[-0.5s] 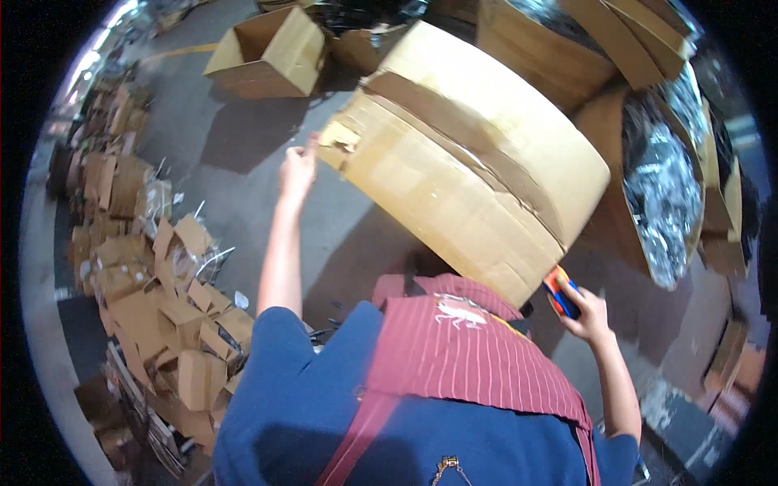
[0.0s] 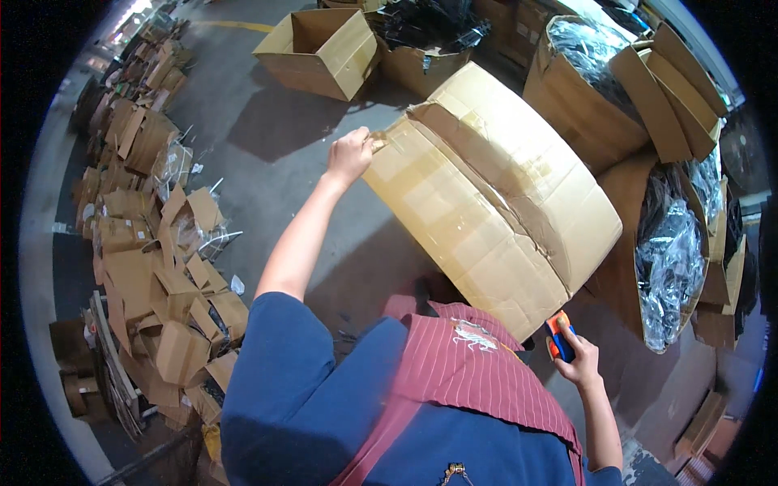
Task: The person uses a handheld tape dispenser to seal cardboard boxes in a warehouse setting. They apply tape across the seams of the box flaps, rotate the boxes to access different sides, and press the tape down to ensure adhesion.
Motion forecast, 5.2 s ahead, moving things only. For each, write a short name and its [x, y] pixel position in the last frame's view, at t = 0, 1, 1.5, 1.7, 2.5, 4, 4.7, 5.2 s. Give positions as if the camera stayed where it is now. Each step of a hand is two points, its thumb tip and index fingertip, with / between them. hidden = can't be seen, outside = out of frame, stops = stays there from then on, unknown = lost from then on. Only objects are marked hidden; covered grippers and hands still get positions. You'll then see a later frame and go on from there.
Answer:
large cardboard box: [489, 200] [491, 197] [491, 192] [494, 189] [480, 191] [482, 200] [488, 207] [507, 232]
orange and blue tape dispenser: [560, 338] [560, 339] [557, 337] [559, 340] [568, 339] [563, 290] stops
left hand: [372, 140]/[366, 140] [378, 149]/[371, 134] [371, 124]/[377, 120] [379, 130]/[382, 126] [368, 127]/[369, 132] [387, 218]/[400, 218] [392, 202]/[404, 209] [445, 209]/[461, 219]
right hand: [558, 361]/[562, 324] [556, 360]/[565, 322] [554, 358]/[563, 319] [554, 361]/[565, 322] [564, 361]/[571, 320] [562, 322]/[594, 310] [451, 355]/[454, 352] [465, 302]/[475, 299]

